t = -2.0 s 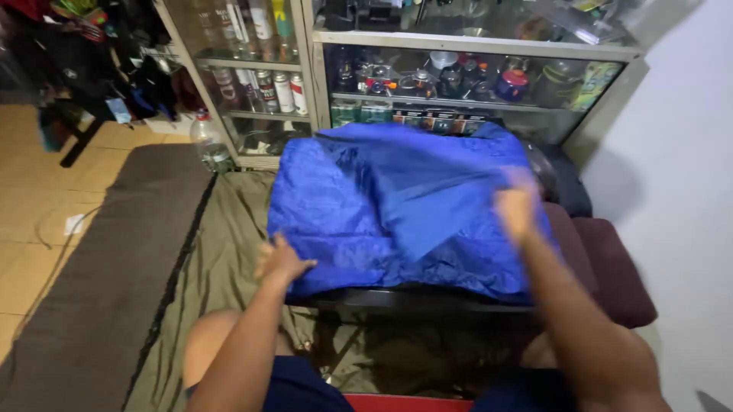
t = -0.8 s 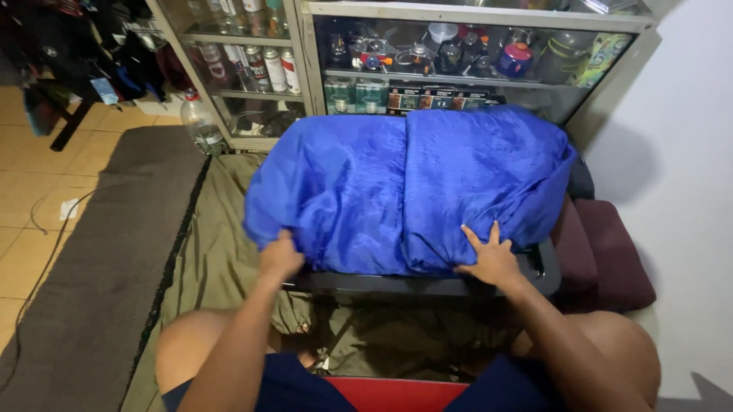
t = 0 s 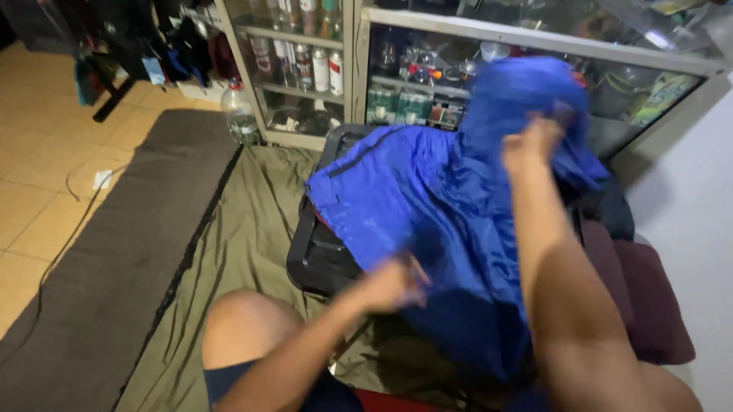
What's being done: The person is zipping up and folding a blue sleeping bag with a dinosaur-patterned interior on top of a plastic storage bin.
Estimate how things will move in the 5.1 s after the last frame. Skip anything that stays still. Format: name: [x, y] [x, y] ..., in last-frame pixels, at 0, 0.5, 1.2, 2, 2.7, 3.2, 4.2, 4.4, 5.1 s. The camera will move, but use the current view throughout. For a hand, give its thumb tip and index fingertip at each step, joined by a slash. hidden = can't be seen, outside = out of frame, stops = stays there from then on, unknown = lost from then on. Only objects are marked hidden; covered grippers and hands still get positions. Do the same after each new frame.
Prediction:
blue sleeping bag with dinosaur-patterned lining: [464, 217] [404, 222] [460, 263] [456, 191] [468, 222] [461, 199] [417, 203] [425, 214] [460, 122]
left hand: [425, 294]/[425, 297] [356, 248]/[365, 215] [367, 242]/[381, 210] [330, 228]/[301, 204] [304, 269]/[313, 225] [265, 208]/[266, 192] [195, 205]/[194, 172] [231, 224]/[235, 218] [233, 58]/[231, 39]
right hand: [540, 119]/[539, 115] [408, 272]/[419, 223] [668, 279]/[655, 282] [553, 294]/[541, 255] [587, 346]/[586, 305] [660, 296]/[652, 273] [536, 294]/[523, 275] [584, 314]/[567, 296] outside

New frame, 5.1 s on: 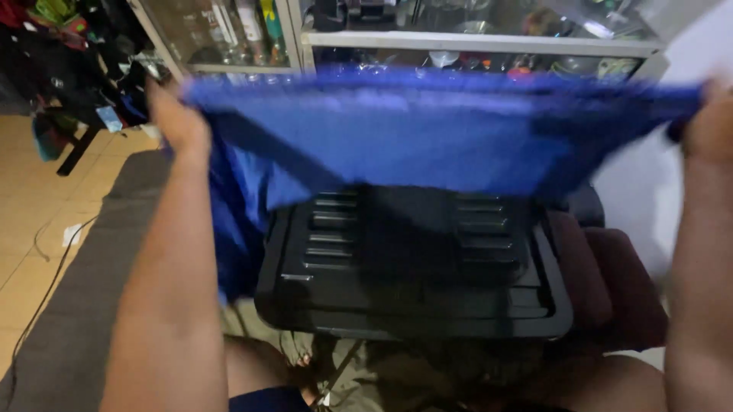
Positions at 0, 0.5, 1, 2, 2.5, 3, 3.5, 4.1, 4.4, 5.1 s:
blue sleeping bag with dinosaur-patterned lining: [412, 137] [436, 176] [418, 224] [394, 229] [391, 226] [394, 226] [406, 229] [403, 228] [399, 229] [420, 211]
left hand: [179, 105]/[176, 87] [189, 233]/[202, 215] [298, 289]/[305, 273] [454, 312]/[457, 295] [515, 297]/[515, 289] [526, 288]/[524, 283] [558, 334]/[553, 330] [556, 309]/[533, 289] [533, 296]/[529, 289] [450, 281]/[453, 278]
right hand: [704, 103]/[693, 90] [652, 256]/[641, 229] [564, 324]/[568, 281] [528, 297]/[533, 288] [529, 287]/[526, 284] [525, 280]/[526, 277] [547, 264]/[548, 265] [537, 274]/[542, 268] [533, 284]/[541, 268] [663, 258]/[678, 237]

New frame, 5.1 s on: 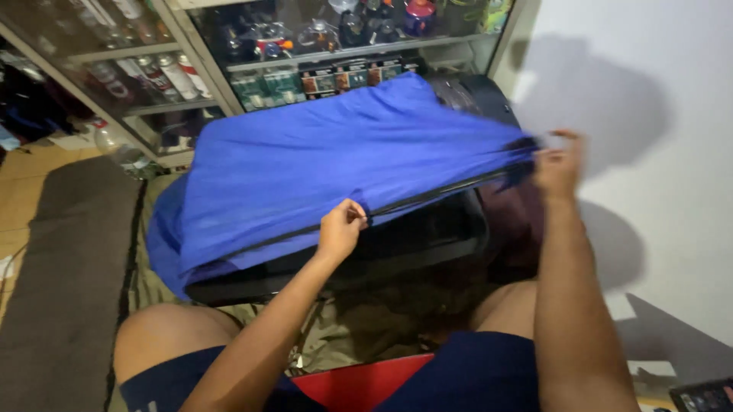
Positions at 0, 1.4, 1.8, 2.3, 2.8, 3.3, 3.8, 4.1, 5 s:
blue sleeping bag with dinosaur-patterned lining: [321, 160] [322, 179] [317, 184] [282, 170] [289, 173] [272, 180] [340, 160] [312, 174] [340, 174]
left hand: [362, 221]/[363, 217] [221, 250]/[221, 249] [213, 255]/[206, 253] [191, 264]/[178, 262] [181, 260]/[158, 266] [233, 240]/[221, 244] [181, 249]/[180, 247] [92, 227]/[64, 215] [224, 271]/[220, 231]
right hand: [545, 159]/[554, 136] [435, 190]/[440, 187] [233, 251]/[225, 243] [316, 109]/[331, 111] [405, 136]/[414, 134] [260, 228]/[248, 220] [494, 160]/[494, 147] [415, 187]/[420, 173] [391, 242]/[381, 211]

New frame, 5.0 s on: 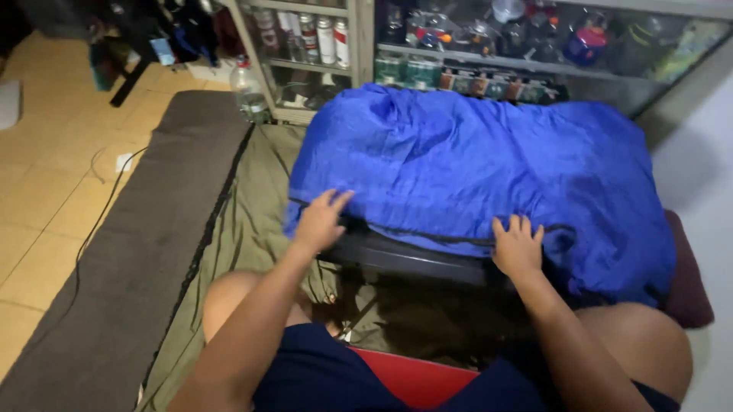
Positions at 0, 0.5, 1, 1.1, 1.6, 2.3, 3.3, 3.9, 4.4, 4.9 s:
blue sleeping bag with dinosaur-patterned lining: [475, 174] [465, 150] [468, 188] [468, 188] [449, 149] [472, 183] [447, 179] [464, 191] [461, 187] [453, 178]
left hand: [340, 228]/[349, 191] [328, 198]/[335, 181] [302, 200]/[286, 166] [311, 198]/[292, 164] [168, 82]/[140, 66] [348, 255]/[352, 220] [266, 217]/[293, 206] [307, 234]/[317, 229] [269, 173]/[274, 167] [270, 107]/[265, 114]
right hand: [495, 254]/[494, 221] [621, 208]/[635, 185] [550, 281]/[554, 231] [555, 286]/[557, 227] [544, 243]/[547, 227] [540, 250]/[536, 226] [606, 287]/[593, 254] [637, 305]/[631, 268] outside [694, 208]/[699, 211]

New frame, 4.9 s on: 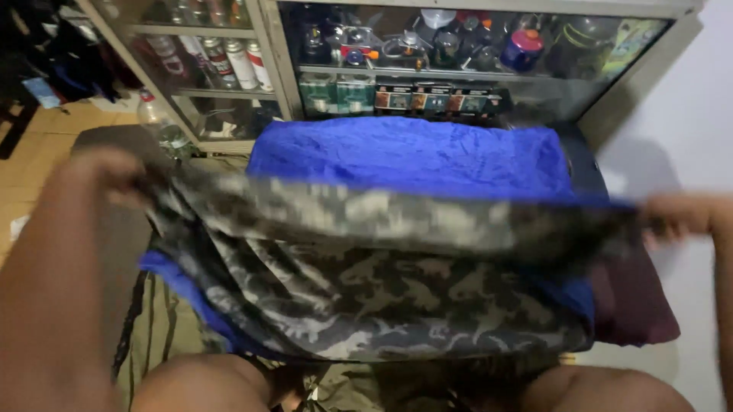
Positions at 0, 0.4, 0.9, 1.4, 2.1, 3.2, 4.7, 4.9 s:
blue sleeping bag with dinosaur-patterned lining: [395, 235] [383, 207] [388, 244] [394, 256] [386, 254] [376, 247] [379, 247] [399, 253]
left hand: [158, 181]/[152, 191] [249, 166]/[238, 124] [227, 285]/[212, 262] [236, 330]/[214, 304] [309, 307]/[306, 274] [527, 247]/[518, 239] [358, 321]/[366, 316] [422, 367]/[436, 350]
right hand: [647, 231]/[653, 234] [515, 166]/[530, 139] [634, 218]/[639, 217] [535, 306]/[563, 278] [532, 271]/[546, 267] [602, 225]/[585, 225] [537, 269]/[547, 246] [661, 253]/[680, 245]

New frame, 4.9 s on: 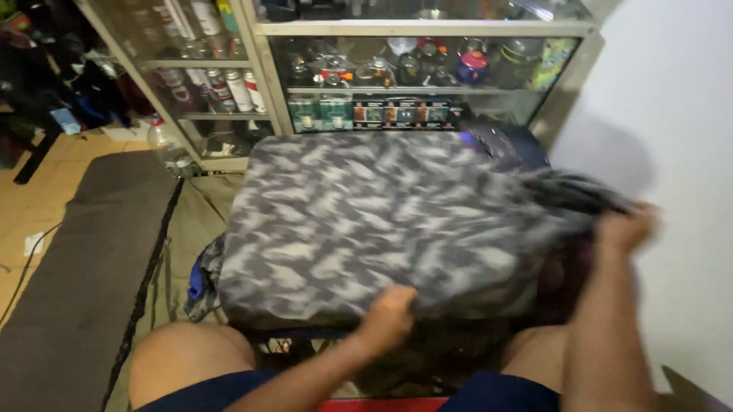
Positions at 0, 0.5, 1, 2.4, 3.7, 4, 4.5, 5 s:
blue sleeping bag with dinosaur-patterned lining: [384, 227] [388, 226] [377, 223] [379, 223] [391, 253] [392, 242] stops
left hand: [405, 313]/[416, 298] [271, 258]/[260, 222] [238, 239]/[222, 238] [189, 211]/[189, 207] [195, 269]/[199, 243] [196, 280]/[187, 272] [259, 279]/[264, 239] [247, 301]/[256, 260]
right hand: [604, 213]/[618, 205] [495, 230]/[494, 200] [510, 206]/[506, 198] [550, 174]/[547, 174] [570, 277]/[544, 256] [578, 286]/[576, 282] [525, 269]/[517, 218] [528, 274]/[507, 253]

